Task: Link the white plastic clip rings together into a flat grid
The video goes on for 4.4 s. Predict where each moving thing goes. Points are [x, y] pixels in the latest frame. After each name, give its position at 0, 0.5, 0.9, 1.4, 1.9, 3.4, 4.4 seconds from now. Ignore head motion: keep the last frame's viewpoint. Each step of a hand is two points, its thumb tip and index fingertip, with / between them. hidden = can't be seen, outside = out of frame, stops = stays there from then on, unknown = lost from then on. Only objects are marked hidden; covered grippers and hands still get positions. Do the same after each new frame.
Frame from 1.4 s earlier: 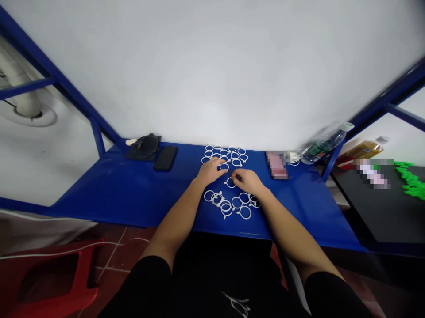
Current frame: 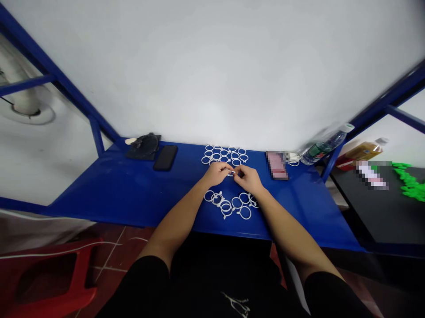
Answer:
white plastic clip ring: [216, 199] [216, 199] [223, 192] [229, 172] [229, 172] [245, 166] hidden
white plastic clip ring: [209, 195] [209, 195] [209, 195] [209, 195] [209, 195] [220, 179] [236, 172]
left hand: [226, 171]/[233, 171] [226, 179]/[227, 173] [226, 190]/[222, 188] [228, 167]/[228, 168] [233, 170]/[233, 167] [218, 176]/[218, 177] [234, 171]/[238, 170]
right hand: [234, 174]/[234, 174] [237, 172]/[236, 172] [235, 171]/[234, 169] [231, 175]/[229, 170] [233, 172]/[233, 175] [242, 166]/[241, 164] [242, 172]/[237, 173]

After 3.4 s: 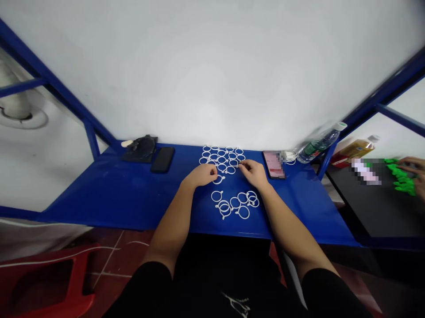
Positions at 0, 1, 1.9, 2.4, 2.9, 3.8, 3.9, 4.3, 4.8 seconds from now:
white plastic clip ring: [218, 179] [234, 172] [240, 170] hidden hidden [241, 172] stops
white plastic clip ring: [216, 196] [216, 196] [221, 184] [227, 175] [227, 173] [202, 165] [201, 166] stops
white plastic clip ring: [224, 206] [224, 206] [224, 206] [224, 206] [224, 206] [204, 189] stops
white plastic clip ring: [226, 209] [226, 209] [226, 209] [226, 209] [226, 209] [222, 195] [222, 195] [227, 184] [227, 174]
left hand: [215, 176]/[216, 177] [231, 171]/[235, 170] [220, 182]/[222, 183] [227, 172]/[229, 173] [224, 173]/[227, 174] [201, 165]/[206, 162] [202, 164]/[206, 160] [223, 177]/[223, 176] [224, 171]/[228, 170]
right hand: [239, 166]/[238, 164] [239, 171]/[234, 173] [244, 176]/[237, 171] [231, 174]/[227, 171] [237, 173]/[230, 171] [223, 191]/[222, 188] [221, 194]/[220, 187] [229, 182]/[228, 182] [229, 175]/[230, 175]

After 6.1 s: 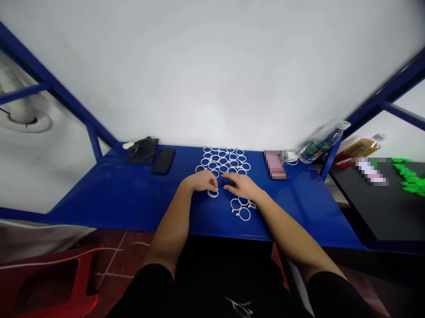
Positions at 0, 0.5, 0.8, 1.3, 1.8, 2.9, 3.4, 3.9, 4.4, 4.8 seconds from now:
white plastic clip ring: [213, 193] [227, 176] [228, 177] [230, 175] [232, 172] hidden hidden hidden [232, 172] [232, 172]
white plastic clip ring: [236, 204] [236, 204] [236, 204] [236, 204] [236, 204] [229, 171] [234, 175] [234, 175] [209, 159] [197, 160]
left hand: [215, 191]/[217, 190] [228, 176]/[228, 176] [228, 177]/[227, 176] [229, 182]/[229, 178] [226, 183]/[226, 179] [224, 169]/[227, 162] [233, 173]/[232, 176] [233, 174]/[231, 178] [212, 161]/[211, 163] [204, 160]/[202, 161]
right hand: [224, 187]/[219, 178] [232, 178]/[228, 178] [233, 179]/[228, 178] [234, 178]/[230, 181] [239, 171]/[234, 171] [231, 177]/[226, 170] [241, 175]/[231, 174] [241, 174]/[230, 175] [240, 173]/[233, 167] [240, 189]/[237, 187]

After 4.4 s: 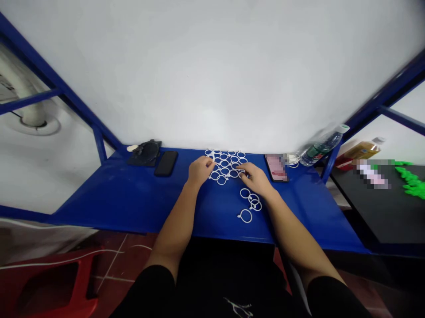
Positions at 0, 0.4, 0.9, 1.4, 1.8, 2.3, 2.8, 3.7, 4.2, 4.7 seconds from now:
white plastic clip ring: [211, 161] [199, 162] stops
white plastic clip ring: [245, 193] [244, 192] [242, 189] [238, 173] [235, 173] [198, 159] [192, 163] [197, 158] [201, 154] [201, 154]
white plastic clip ring: [253, 199] [253, 199] [253, 199] [253, 199] [253, 199] [253, 199] [248, 195] [242, 183] [240, 172] [225, 170]
left hand: [214, 163]/[213, 165] [206, 162]/[204, 163] [236, 184]/[239, 182] [235, 174]/[237, 171] [233, 171]/[234, 170] [193, 157]/[199, 155] [191, 161]/[192, 162] unknown
right hand: [242, 175]/[234, 168] [242, 191]/[238, 189] [242, 186]/[240, 187] [242, 172]/[239, 168] [237, 173]/[235, 169] [243, 188]/[244, 183] [247, 192]/[249, 191] [246, 181]/[242, 180] [247, 174]/[245, 173] [246, 183]/[245, 182]

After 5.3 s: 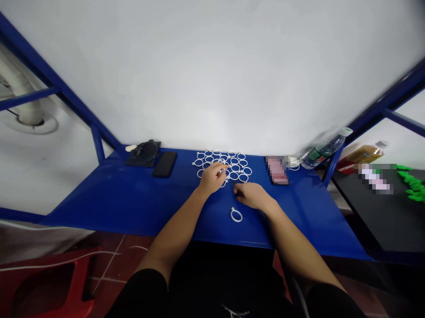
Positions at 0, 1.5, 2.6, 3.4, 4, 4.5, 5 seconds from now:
white plastic clip ring: [224, 171] [193, 160] [188, 166] stops
white plastic clip ring: [239, 195] [233, 197] [232, 194] [232, 179] [204, 164] [192, 161] [194, 160]
white plastic clip ring: [236, 216] [233, 203] [231, 199] [242, 196] [242, 196] [242, 196] [242, 185]
left hand: [223, 170]/[229, 167] [191, 158]/[198, 157] [223, 167]/[224, 168] [231, 176]/[234, 173] [202, 162]/[208, 162] [187, 159]/[193, 155] [190, 159]/[197, 154]
right hand: [239, 197]/[236, 194] [233, 199]/[230, 198] [227, 198]/[228, 196] [235, 177]/[232, 176] [238, 177]/[235, 175] [240, 194]/[240, 192] [244, 184]/[239, 181]

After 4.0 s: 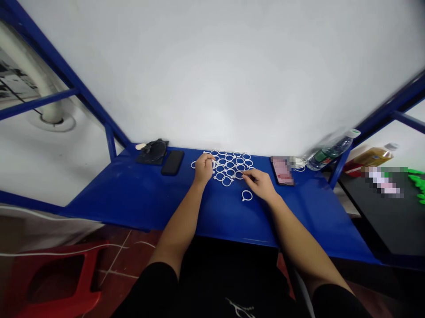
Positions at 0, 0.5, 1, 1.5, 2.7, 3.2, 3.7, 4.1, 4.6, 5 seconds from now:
white plastic clip ring: [211, 163] [199, 160] [201, 159] [196, 164] [193, 174] stops
white plastic clip ring: [247, 195] [247, 195] [247, 184] [250, 176] [247, 176] [242, 181] [237, 179] [248, 176] stops
left hand: [209, 161]/[215, 161] [194, 158]/[200, 154] [197, 158]/[204, 153] [195, 161]/[197, 159] [200, 153]/[203, 155] [239, 175]/[242, 173] [235, 176]/[237, 176] [234, 172]/[235, 167] [240, 179]/[234, 164] [239, 179]/[231, 164]
right hand: [244, 176]/[241, 175] [245, 194]/[245, 191] [250, 183]/[244, 181] [254, 174]/[247, 168] [248, 173]/[244, 170] [243, 177]/[239, 176] [239, 179]/[235, 177] [262, 164]/[261, 162] [249, 170]/[251, 161] [244, 172]/[252, 162]

